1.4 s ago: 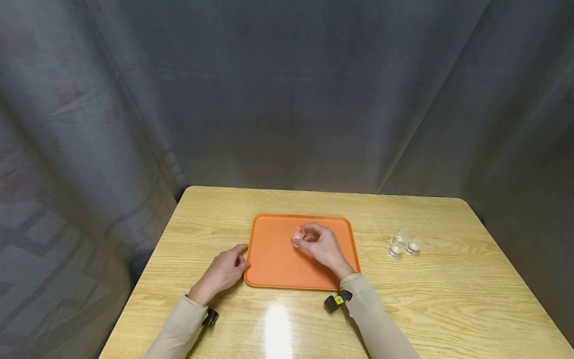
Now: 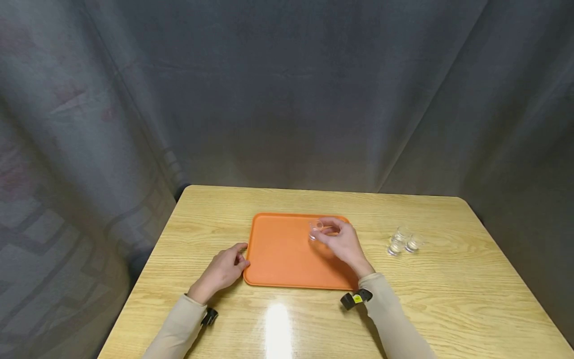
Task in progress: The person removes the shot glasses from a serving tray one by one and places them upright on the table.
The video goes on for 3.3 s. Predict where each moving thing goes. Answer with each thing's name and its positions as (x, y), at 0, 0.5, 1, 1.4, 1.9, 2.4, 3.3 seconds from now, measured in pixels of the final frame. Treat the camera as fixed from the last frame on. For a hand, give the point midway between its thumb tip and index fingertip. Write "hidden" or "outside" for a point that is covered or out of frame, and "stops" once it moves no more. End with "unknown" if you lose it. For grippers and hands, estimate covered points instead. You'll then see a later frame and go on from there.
clear shot glass: (315, 232) (331, 233) (348, 238) (362, 242) (377, 247) (397, 251) (409, 253)
right hand: (318, 229) (335, 229) (353, 234) (368, 239) (385, 245) (407, 251) (420, 253)

